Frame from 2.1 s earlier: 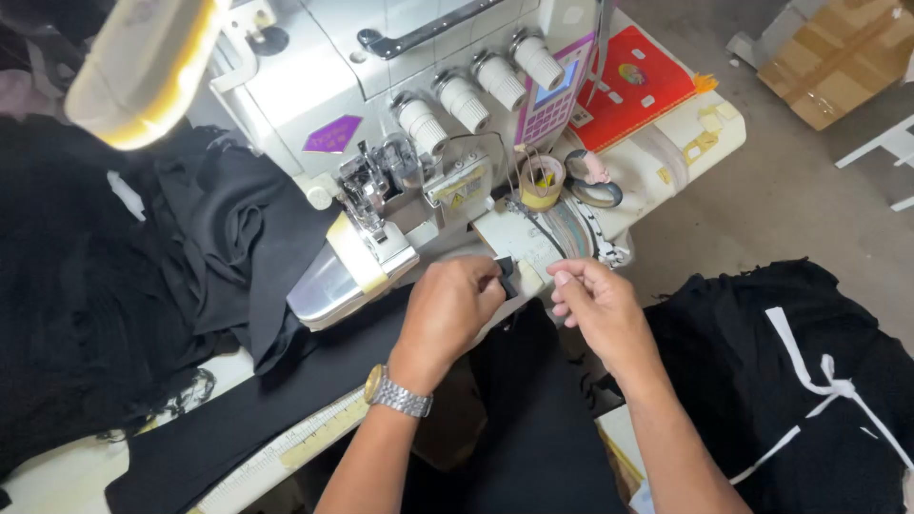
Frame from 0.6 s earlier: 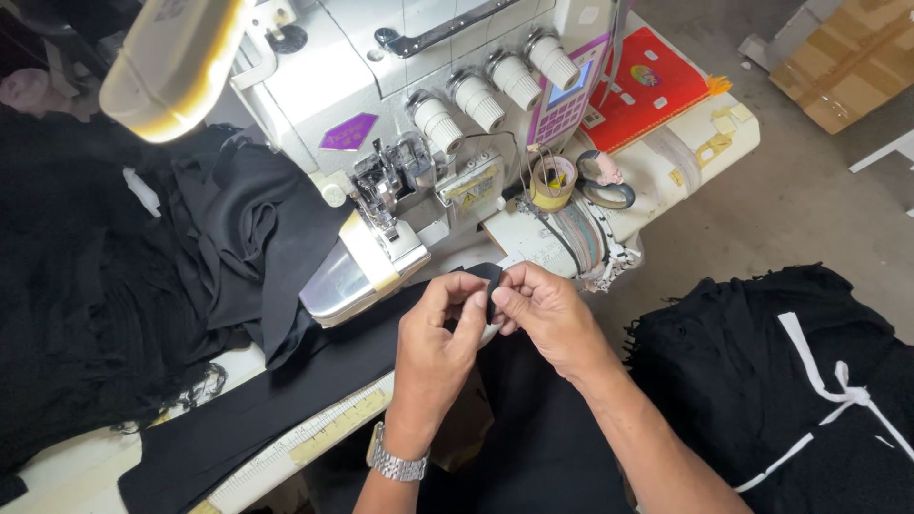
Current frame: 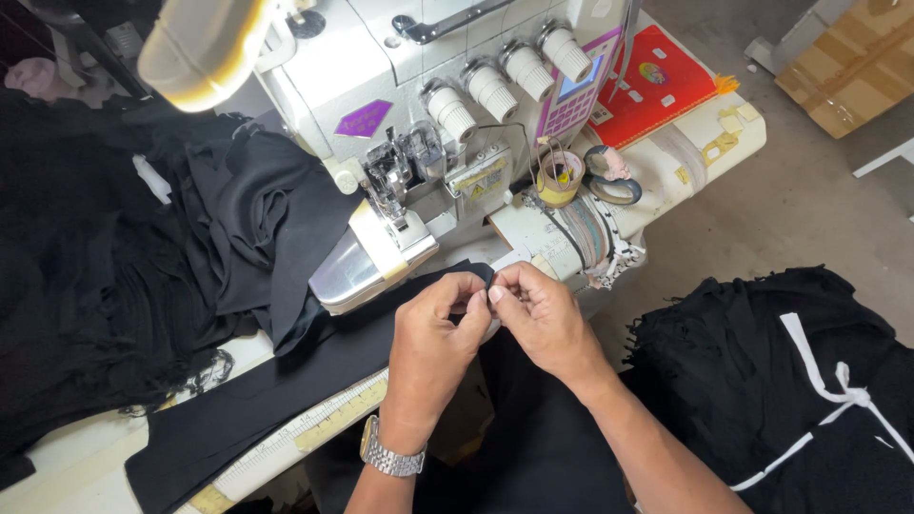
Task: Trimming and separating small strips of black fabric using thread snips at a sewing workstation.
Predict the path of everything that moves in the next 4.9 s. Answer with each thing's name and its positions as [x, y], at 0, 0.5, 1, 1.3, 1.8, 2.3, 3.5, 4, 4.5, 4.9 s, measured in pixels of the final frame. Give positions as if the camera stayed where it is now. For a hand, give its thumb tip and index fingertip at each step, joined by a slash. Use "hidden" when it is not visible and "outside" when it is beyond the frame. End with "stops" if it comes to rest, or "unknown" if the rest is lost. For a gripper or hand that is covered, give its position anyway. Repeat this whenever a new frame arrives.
black fabric strip: [307, 378] [309, 376] [353, 376] [299, 375] [442, 432] [445, 422] [372, 245] [312, 240] stops
black fabric strip: hidden hidden hidden hidden [311, 374] [311, 374] [311, 374] [369, 338] [364, 355] [425, 415]
left hand: [481, 296]/[485, 304] [463, 290]/[466, 283] [321, 366]/[275, 337] [41, 495]/[53, 470] [437, 376]/[445, 379] [450, 371]/[435, 378] [361, 209]/[365, 208] [318, 299]/[319, 278] [143, 463]/[132, 436] [418, 400]/[433, 381]
right hand: [493, 293]/[494, 299] [521, 262]/[522, 270] [411, 371]/[407, 350] [545, 268]/[544, 276] [465, 361]/[463, 371] [464, 373]/[463, 388] [436, 232]/[439, 223] [523, 267]/[525, 261] [618, 240]/[613, 224] [465, 353]/[470, 370]

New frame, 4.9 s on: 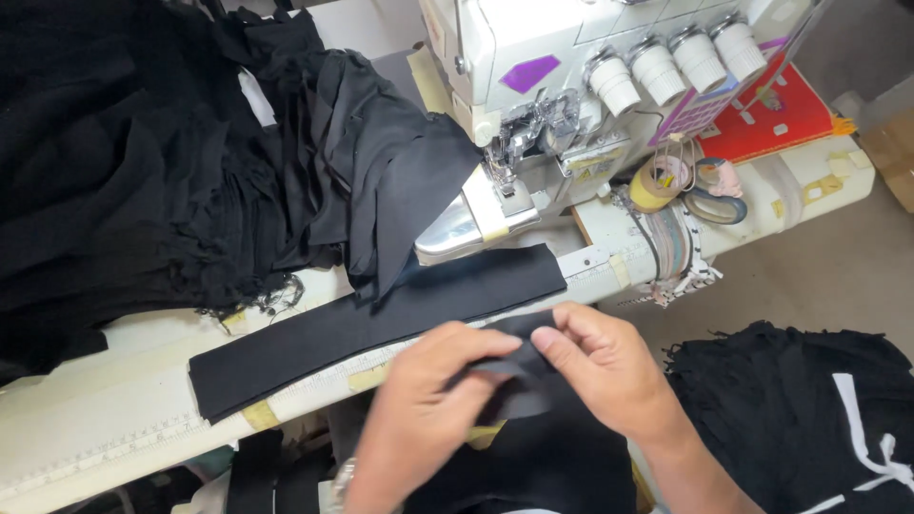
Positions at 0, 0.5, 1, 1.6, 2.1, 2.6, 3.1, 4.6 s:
black fabric strip: [514, 383] [520, 389] [514, 379] [487, 232] [416, 175] [413, 187] stops
black fabric strip: [374, 326] [374, 326] [374, 326] [374, 326] [374, 326] [372, 329] [373, 329] [338, 351]
left hand: [500, 367]/[518, 352] [524, 348]/[516, 357] [521, 347]/[513, 323] [497, 192]/[495, 194] [439, 128]/[429, 129] [543, 283]/[541, 272] [551, 281]/[543, 280] [189, 378]/[148, 353]
right hand: [539, 334]/[539, 352] [539, 354]/[522, 355] [534, 355]/[517, 353] [527, 209]/[534, 203] [529, 224]/[537, 219] [598, 294]/[591, 292] [613, 296]/[601, 297] [546, 291]/[543, 299]

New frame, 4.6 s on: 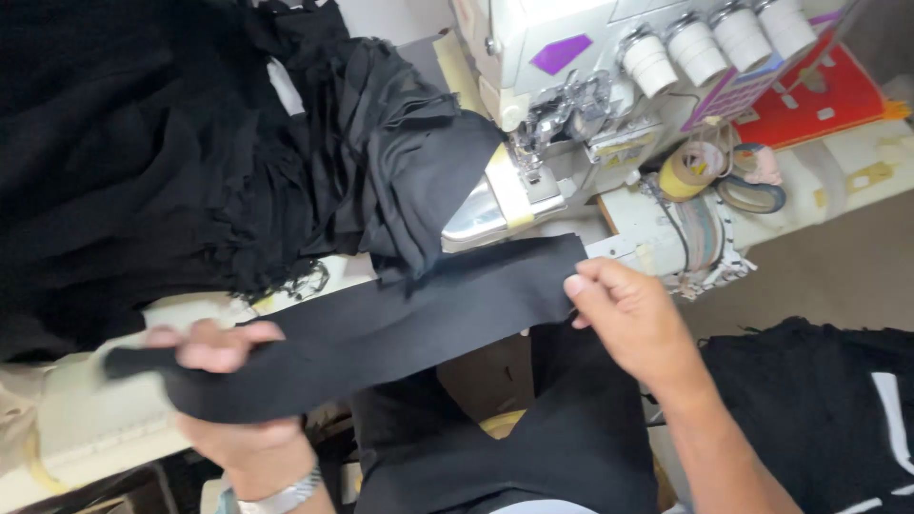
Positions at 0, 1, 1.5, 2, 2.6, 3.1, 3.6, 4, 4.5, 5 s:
black fabric strip: [364, 340] [544, 374] [526, 229] [493, 195] [434, 178] [434, 178] [434, 178] [434, 178] [434, 178] hidden
black fabric strip: hidden [470, 299] [470, 299] [470, 299] [420, 318] [430, 309] [372, 316] [541, 367] [539, 361] [526, 316]
left hand: [225, 362]/[187, 337] [549, 342]/[539, 339] [517, 194]/[526, 197] [492, 148]/[493, 156] [568, 290]/[568, 280] [569, 288]/[574, 274] [91, 358]/[106, 366] [541, 316]/[536, 321] [537, 322]/[534, 301] [528, 267]/[537, 261]
right hand: [572, 285]/[568, 292] [551, 354]/[544, 350] [555, 209]/[558, 200] [549, 194]/[556, 193] [627, 275]/[621, 273] [578, 266]/[572, 275] [620, 257]/[615, 256] [558, 320]/[544, 309] [558, 326]/[534, 320] [563, 255]/[551, 259]

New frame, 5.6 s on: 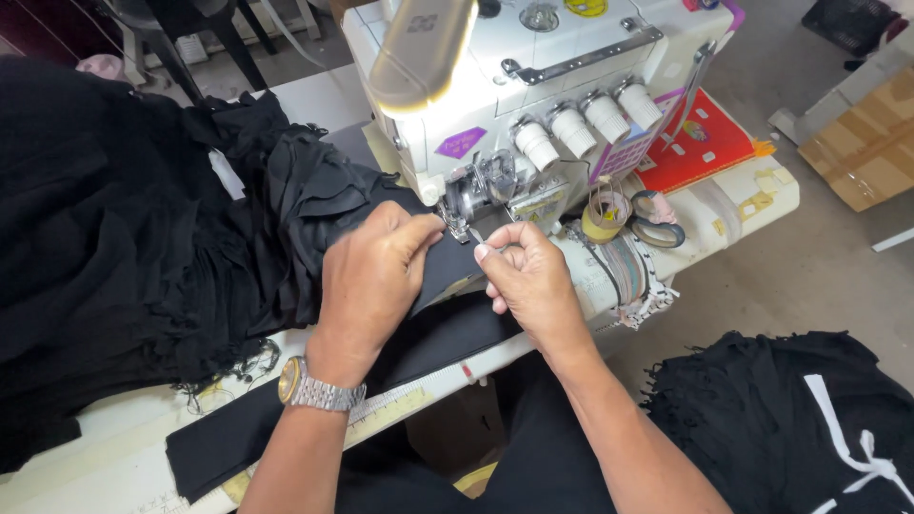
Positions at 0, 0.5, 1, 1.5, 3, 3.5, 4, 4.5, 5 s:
black fabric strip: [436, 271] [381, 232] [369, 238] [369, 238] [369, 238] [369, 238] [369, 238] [369, 238] hidden
black fabric strip: [374, 368] [374, 368] [355, 383] [361, 376] [483, 416] [483, 417] [480, 418] [474, 382] [450, 269]
left hand: [435, 234]/[440, 236] [367, 198]/[369, 191] [519, 318]/[516, 315] [506, 322]/[506, 318] [481, 379]/[485, 381] [483, 382]/[477, 376] [476, 378]/[465, 372] [455, 358]/[455, 347] [442, 231]/[447, 234]
right hand: [479, 251]/[487, 245] [573, 306]/[567, 296] [575, 315]/[568, 315] [509, 301]/[510, 314] [500, 371]/[500, 378] [495, 374]/[480, 372] [493, 383]/[470, 378] [496, 347]/[488, 345] [480, 247]/[490, 242]

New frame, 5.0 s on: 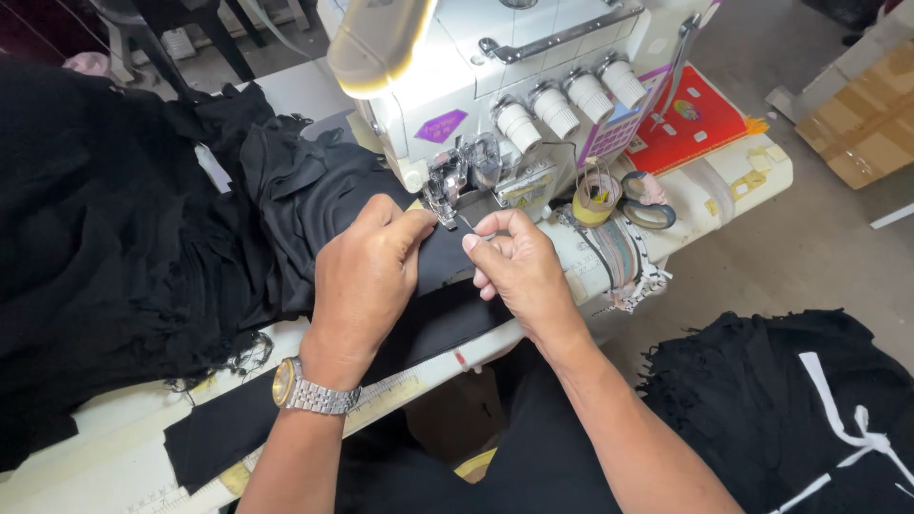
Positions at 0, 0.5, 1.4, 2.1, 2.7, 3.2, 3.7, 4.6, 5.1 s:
black fabric strip: [436, 264] [351, 217] [356, 234] [356, 234] [356, 234] [356, 234] hidden hidden hidden
black fabric strip: [374, 360] [374, 360] [350, 378] [289, 405] [463, 407] [450, 410] [426, 275] [355, 243] [355, 243]
left hand: [425, 226]/[430, 228] [360, 170]/[356, 162] [511, 321]/[509, 318] [137, 453]/[144, 441] [465, 372]/[456, 384] [465, 377]/[454, 348] [430, 232]/[438, 233] [451, 318]/[461, 294] [487, 311]/[490, 311]
right hand: [466, 240]/[477, 234] [492, 268]/[496, 261] [532, 304]/[524, 307] [489, 325]/[493, 334] [478, 368]/[462, 366] [477, 370]/[464, 380] [472, 244]/[476, 234] [575, 288]/[568, 292] [558, 303]/[550, 304]

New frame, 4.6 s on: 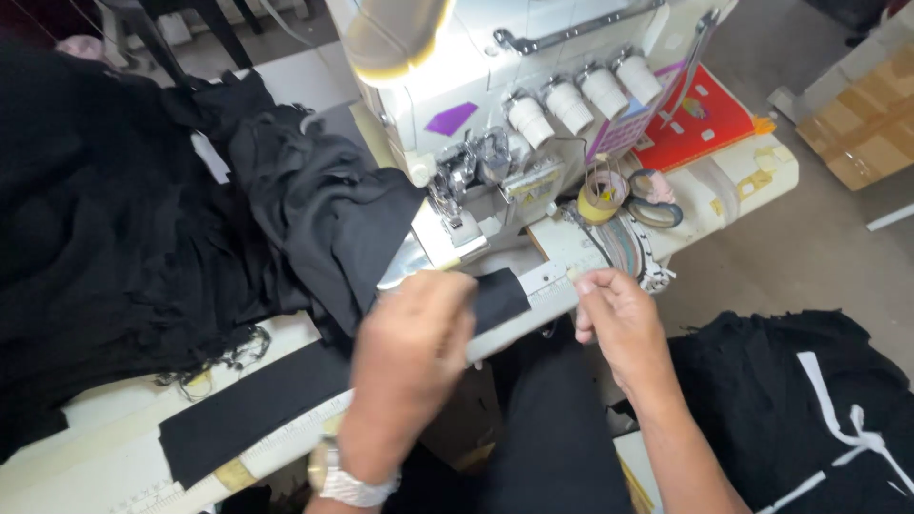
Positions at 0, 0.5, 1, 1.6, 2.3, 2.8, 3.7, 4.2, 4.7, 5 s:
black fabric strip: [331, 374] [339, 375] [342, 372] [343, 370] [349, 365] [328, 354] [497, 405] [451, 273] [415, 241] [372, 214]
left hand: [461, 311]/[471, 288] [494, 306]/[497, 305] [502, 306]/[499, 305] [497, 310]/[503, 309] [461, 340]/[445, 307] [33, 474]/[29, 459] [497, 358]/[481, 368] [448, 240]/[457, 244] [419, 199]/[421, 203] [371, 161]/[365, 149]
right hand: [582, 284]/[575, 288] [564, 298]/[555, 300] [510, 302]/[506, 298] [517, 298]/[503, 297] [455, 304]/[474, 325] [553, 273]/[592, 297] [513, 367]/[503, 385] [486, 250]/[487, 240] [478, 229]/[485, 230] [524, 262]/[524, 254]

